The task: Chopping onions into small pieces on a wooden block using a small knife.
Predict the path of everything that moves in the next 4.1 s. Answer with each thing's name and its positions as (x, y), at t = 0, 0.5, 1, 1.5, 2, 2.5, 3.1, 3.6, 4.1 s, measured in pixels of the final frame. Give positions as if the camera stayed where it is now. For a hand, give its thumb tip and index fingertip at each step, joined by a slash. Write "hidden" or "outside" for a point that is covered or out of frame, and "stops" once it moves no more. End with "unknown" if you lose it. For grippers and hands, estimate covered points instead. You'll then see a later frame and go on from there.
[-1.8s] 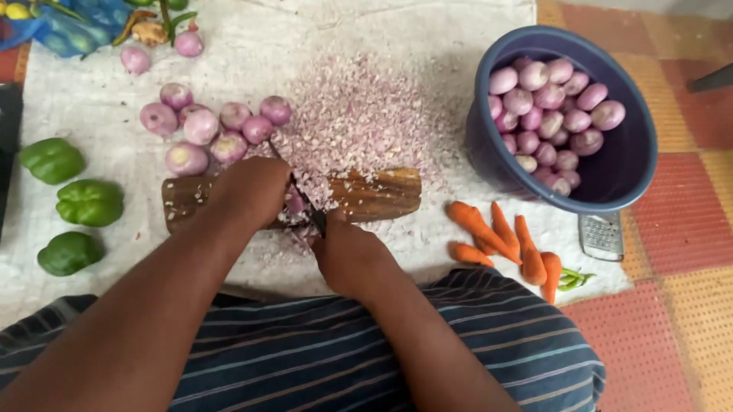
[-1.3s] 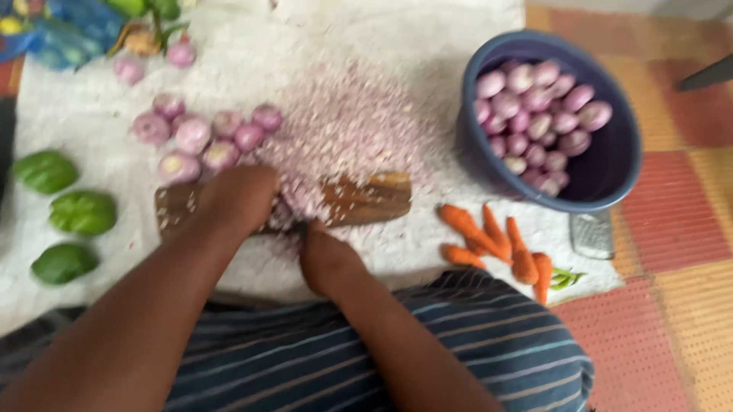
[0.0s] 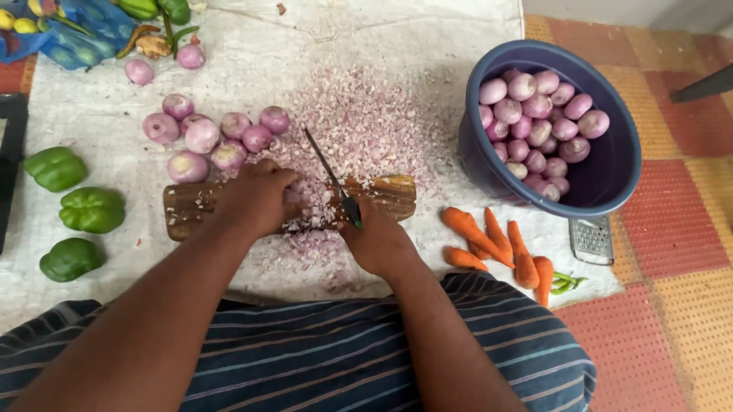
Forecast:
small knife with green handle: (338, 187) (337, 191) (313, 205) (303, 210) (313, 200) (295, 208) (308, 223) (329, 178) (327, 196)
partly chopped red onion piece: (298, 192) (283, 194) (287, 199) (288, 200) (282, 197) (287, 201) hidden hidden hidden
small peeled red onion: (257, 137) (257, 137) (257, 137) (257, 137) (257, 137) (257, 137) (257, 137) (264, 141) (298, 196)
left hand: (302, 209)/(299, 178) (289, 198)/(263, 177) (269, 193)/(275, 185) (267, 188)/(269, 189) (266, 198)/(271, 191) (262, 196)/(267, 195) (206, 130)/(199, 115) (256, 151)/(265, 129) (297, 203)/(289, 177)
right hand: (341, 224)/(354, 205) (344, 229)/(354, 211) (323, 247)/(334, 227) (317, 252)/(334, 231) (326, 245)/(343, 228) (312, 255)/(325, 238) (324, 256)/(332, 243) (338, 219)/(352, 212) (335, 237)/(348, 223)

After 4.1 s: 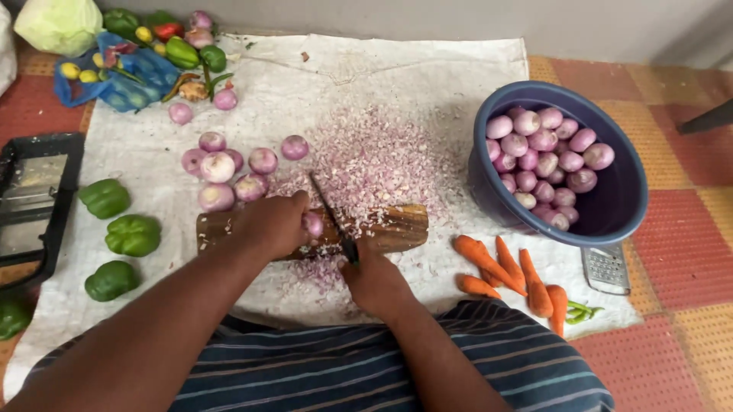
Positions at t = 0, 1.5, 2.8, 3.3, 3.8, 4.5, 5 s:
small knife with green handle: (337, 224) (318, 234) (322, 238) (335, 197) (327, 243) (327, 231) (319, 246)
left hand: (309, 231)/(302, 207) (293, 225)/(292, 222) (289, 230)/(290, 225) (297, 228)/(300, 214) (305, 232)/(303, 215) (296, 219)/(296, 220) (296, 228)/(295, 217)
right hand: (344, 263)/(356, 250) (319, 256)/(336, 242) (325, 267)/(341, 254) (332, 239)/(345, 232) (326, 274)/(342, 264) (333, 272)/(349, 257) (331, 273)/(344, 266)

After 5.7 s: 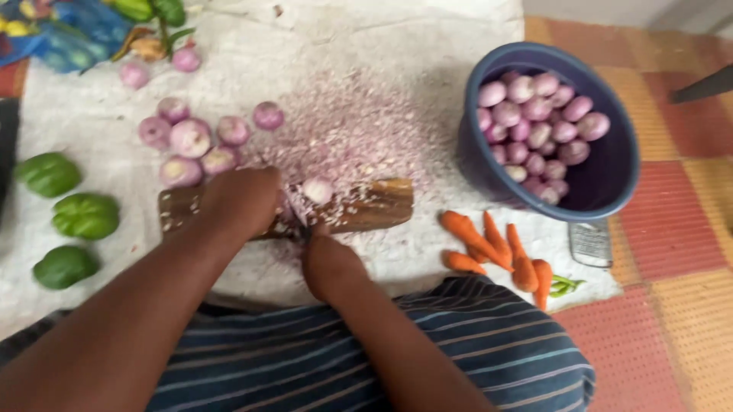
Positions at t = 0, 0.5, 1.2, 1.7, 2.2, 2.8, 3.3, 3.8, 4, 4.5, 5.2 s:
small knife with green handle: (298, 217) (292, 211) (293, 209) (296, 208) (301, 209) (292, 213) (319, 199) (311, 205) (298, 216) (317, 201) (324, 206)
left hand: (269, 193)/(269, 188) (268, 195)/(268, 190) (264, 196)/(268, 191) (261, 198)/(264, 195) (281, 197)/(278, 204) (273, 199)/(273, 200) (276, 199)/(270, 193) (275, 198)/(279, 193) (274, 201)/(278, 196) (271, 211)/(276, 200) (274, 207)/(274, 200)
right hand: (307, 249)/(324, 239) (305, 252)/(321, 242) (310, 247)/(323, 235) (305, 249)/(317, 235) (306, 247)/(328, 239) (303, 252)/(321, 238) (325, 243)/(342, 226) (320, 247)/(334, 235) (317, 257)/(332, 235) (324, 243)/(343, 233) (330, 236)/(334, 221)

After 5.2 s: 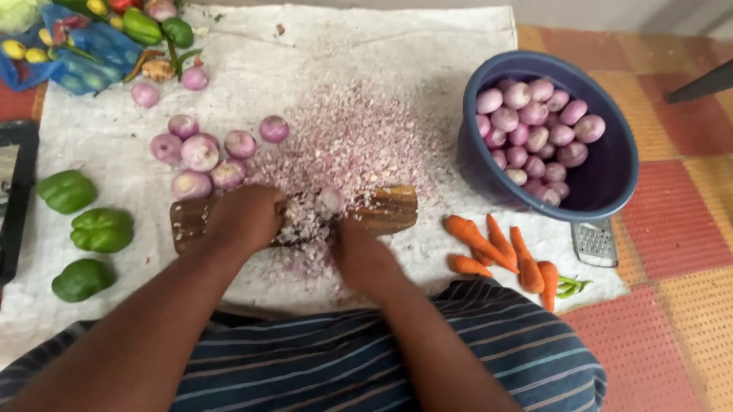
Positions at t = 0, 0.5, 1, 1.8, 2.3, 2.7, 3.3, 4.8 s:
small knife with green handle: (328, 221) (320, 221) (316, 218) (299, 226) (291, 237) (294, 232) (289, 215) (304, 246)
small peeled red onion: (295, 213) (299, 199) (277, 216) (284, 217) (282, 223) (283, 222) (283, 221) hidden
left hand: (280, 223)/(279, 216) (307, 213)/(302, 193) (282, 216)/(277, 196) (269, 215)/(271, 214) (263, 214)/(265, 212) (267, 212)/(268, 210) (264, 209)/(268, 208) (205, 171)/(197, 160)
right hand: (334, 250)/(337, 235) (315, 263)/(326, 262) (323, 258)/(334, 257) (308, 266)/(325, 251) (301, 268)/(318, 257) (299, 265)/(320, 252) (298, 260)/(318, 248) (324, 245)/(345, 232)

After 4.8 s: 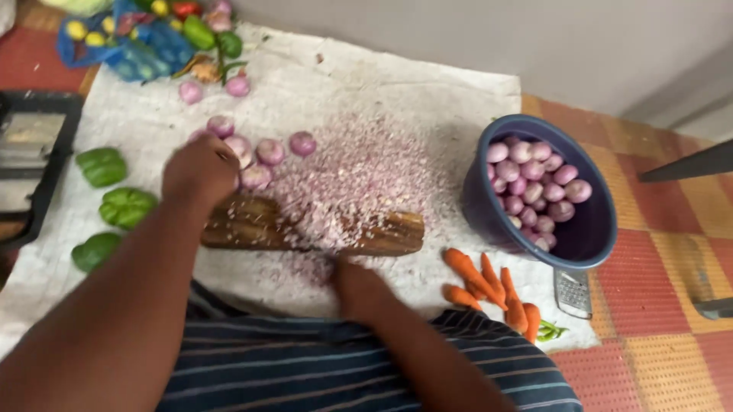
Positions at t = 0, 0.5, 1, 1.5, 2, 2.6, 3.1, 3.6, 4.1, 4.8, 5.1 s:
small knife with green handle: (321, 252) (332, 217) (347, 222) (343, 227) (333, 217) (327, 230) (320, 219) (314, 241) (339, 215) (334, 223) (325, 226)
large pale peeled onion: (237, 151) (237, 151) (304, 195) (320, 212) (318, 217) (319, 216) (317, 217) (321, 222) (322, 209) (325, 219) (320, 214)
pale pink peeled onion: hidden (220, 171) (191, 188) stops
left hand: (240, 169)/(233, 159) (240, 182)/(195, 161) (307, 208)/(309, 178) (307, 213)/(314, 192) (301, 212)/(306, 202) (305, 218)/(302, 198) (296, 214)/(297, 201) (300, 206)/(298, 200) (303, 218)/(300, 208) (310, 216)/(309, 203) (302, 201)/(298, 200)
right hand: (340, 253)/(359, 245) (345, 258)/(360, 246) (353, 259)/(362, 246) (353, 260)/(368, 246) (338, 244)/(355, 243) (329, 255)/(344, 241) (326, 254)/(342, 248) (328, 231)/(349, 230) (337, 264)/(347, 255) (331, 258)/(347, 253) (322, 253)/(339, 249)

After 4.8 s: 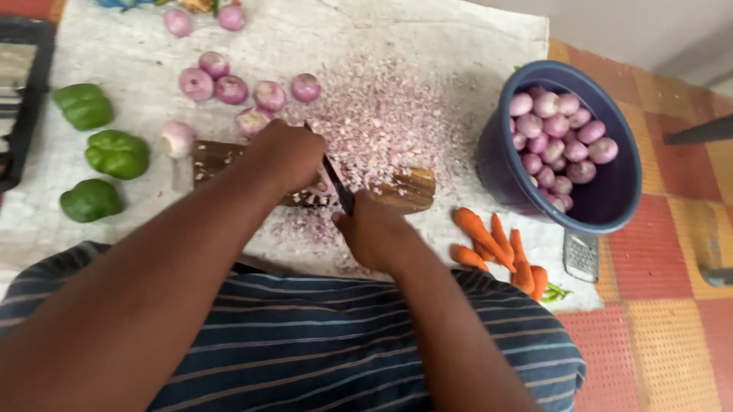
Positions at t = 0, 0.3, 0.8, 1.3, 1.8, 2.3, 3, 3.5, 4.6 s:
small knife with green handle: (337, 183) (326, 186) (360, 162) (338, 186) (348, 189) (334, 198) (335, 191) (337, 193) (318, 188)
large pale peeled onion: (326, 179) (320, 173) (321, 176) (320, 179) (321, 175) (324, 189) (318, 178) (327, 179) (307, 175)
left hand: (309, 175)/(308, 160) (300, 158)/(296, 158) (323, 162)/(330, 156) (303, 162)/(302, 156) (324, 203)/(316, 156) (309, 182)/(313, 167) (307, 182)/(305, 160) (310, 171)/(309, 154) (294, 178)/(295, 170)
right hand: (333, 221)/(350, 216) (323, 216)/(342, 212) (349, 206)/(361, 206) (344, 217)/(359, 209) (346, 233)/(353, 231) (342, 240)/(360, 229) (339, 229)/(354, 221) (336, 232)/(345, 223) (327, 228)/(344, 219)

